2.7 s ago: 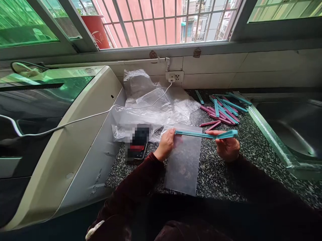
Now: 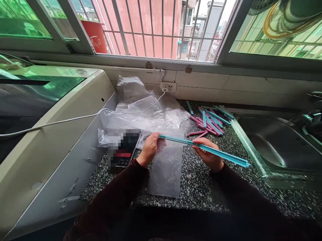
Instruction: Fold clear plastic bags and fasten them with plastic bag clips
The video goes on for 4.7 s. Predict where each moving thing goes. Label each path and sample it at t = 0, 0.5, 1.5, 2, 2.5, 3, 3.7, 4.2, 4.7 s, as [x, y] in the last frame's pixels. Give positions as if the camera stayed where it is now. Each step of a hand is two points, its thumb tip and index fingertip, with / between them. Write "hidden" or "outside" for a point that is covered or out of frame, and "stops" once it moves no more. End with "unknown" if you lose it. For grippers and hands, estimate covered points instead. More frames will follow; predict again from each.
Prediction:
flat folded clear plastic bag: [166, 166] [167, 166] [170, 168] [171, 168] [173, 168] [174, 168] [173, 169] stops
teal bag clip: [194, 144] [196, 146] [196, 145] [194, 147] [195, 147] [196, 144] [187, 143] [178, 145] [175, 143]
left hand: [160, 132]/[162, 140] [164, 134]/[162, 141] [172, 142]/[170, 146] [170, 141]/[168, 142] [170, 142]/[169, 141] [171, 142]/[169, 144] [171, 143]/[170, 145] [173, 144]/[171, 148] [174, 145]/[168, 151]
right hand: [193, 148]/[193, 142] [195, 148]/[194, 144] [196, 148]/[196, 144] [194, 150]/[193, 145] [197, 150]/[198, 146] [198, 148]/[200, 137] [197, 150]/[195, 144] [197, 149]/[191, 142] [198, 148]/[191, 141]

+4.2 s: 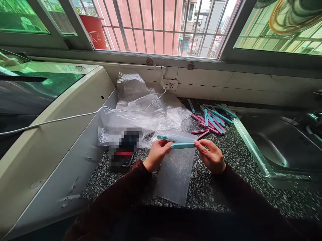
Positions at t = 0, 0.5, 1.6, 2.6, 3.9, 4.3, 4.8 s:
flat folded clear plastic bag: [176, 169] [176, 169] [175, 171] [175, 170] [187, 161] [183, 171] [178, 152]
teal bag clip: [180, 143] [177, 141] [183, 145] [184, 145] [196, 137] [188, 144] [175, 130]
left hand: [175, 143]/[172, 146] [176, 143]/[170, 150] [176, 143]/[172, 143] [175, 143]/[173, 145] [185, 154]/[180, 162] [179, 145]/[175, 147] [163, 132]/[161, 137]
right hand: [200, 148]/[194, 141] [200, 147]/[194, 140] [195, 150]/[193, 148] [194, 150]/[197, 151] [203, 141]/[201, 142] [195, 146]/[192, 145] [185, 155]/[188, 158]

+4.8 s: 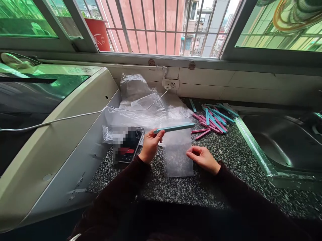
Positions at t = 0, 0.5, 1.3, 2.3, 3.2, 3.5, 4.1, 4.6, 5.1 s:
flat folded clear plastic bag: [178, 149] [175, 152] [203, 83] [200, 97] [199, 105] stops
teal bag clip: [175, 128] [174, 129] [224, 69] [212, 98] [210, 105] stops
pile of pink and teal bag clips: [212, 120] [212, 120] [212, 120] [222, 132] [235, 146] [241, 150] stops
crinkled clear plastic bag: [178, 116] [178, 116] [178, 116] [178, 116] [178, 116] [178, 116] [172, 137] [169, 180] [179, 162]
left hand: [164, 131]/[162, 136] [164, 130]/[162, 134] [195, 100]/[195, 101] [228, 129]/[221, 121] [227, 133]/[216, 127] [188, 130]/[191, 129] [163, 142]/[162, 139] [163, 161]/[165, 161] [155, 147]/[156, 145]
right hand: [185, 153]/[188, 157] [190, 147]/[191, 139] [226, 84]/[224, 93] [207, 102]/[211, 105] [226, 124]/[225, 121] [209, 123]/[206, 122] [181, 148]/[183, 149] [177, 147]/[175, 142] [204, 142]/[205, 143]

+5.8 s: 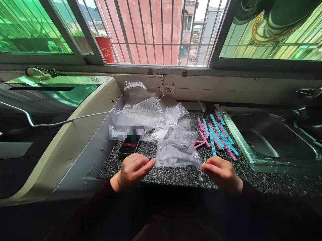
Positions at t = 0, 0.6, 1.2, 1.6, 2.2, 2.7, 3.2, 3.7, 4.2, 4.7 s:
crinkled clear plastic bag: [178, 150] [177, 170] [176, 171] [191, 168] [185, 158] [177, 145] [182, 146] [183, 156] [184, 157] [173, 162]
left hand: [150, 163]/[157, 162] [168, 153]/[164, 144] [165, 176]/[172, 172] [154, 147]/[154, 150] [168, 131]/[165, 135] [159, 119]/[156, 121] [165, 145]/[165, 147] [172, 140]/[170, 143] [182, 142]/[179, 142] [170, 146]/[165, 147]
right hand: [204, 167]/[201, 169] [189, 167]/[191, 149] [192, 163]/[183, 164] [204, 145]/[203, 145] [203, 136]/[205, 140] [192, 121]/[195, 124] [199, 131]/[200, 131] [202, 130]/[204, 138] [198, 141]/[201, 143] [189, 145]/[185, 140]

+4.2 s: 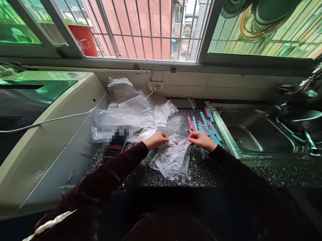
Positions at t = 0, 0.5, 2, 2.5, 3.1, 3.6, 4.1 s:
crinkled clear plastic bag: [173, 157] [159, 164] [160, 144] [155, 143] [150, 161] [162, 145] [159, 145]
left hand: [171, 142]/[167, 142] [156, 148]/[151, 149] [151, 143]/[148, 147] [144, 136]/[141, 141] [150, 150]/[148, 153] [141, 142]/[138, 144] [147, 148]/[142, 150]
right hand: [186, 140]/[189, 142] [176, 146]/[172, 140] [176, 128]/[176, 131] [166, 151]/[171, 154] [160, 142]/[162, 140] [178, 133]/[181, 135] [174, 142]/[178, 143]

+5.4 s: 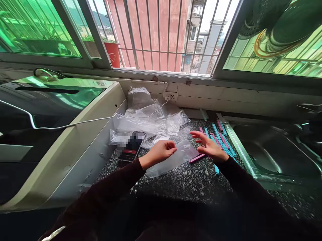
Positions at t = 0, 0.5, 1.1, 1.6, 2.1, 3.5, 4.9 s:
crinkled clear plastic bag: [174, 159] [174, 174] [174, 161] [185, 149] [190, 141] [171, 174] [170, 173]
left hand: [176, 150]/[175, 153] [179, 154]/[176, 150] [177, 153]/[176, 155] [177, 161]/[172, 163] [172, 153]/[170, 152] [173, 148]/[172, 152] [177, 165]/[174, 168]
right hand: [195, 148]/[189, 134] [184, 155]/[187, 158] [184, 145]/[186, 148] [197, 138]/[198, 140] [204, 136]/[205, 137] [177, 153]/[181, 157] [181, 149]/[182, 152]

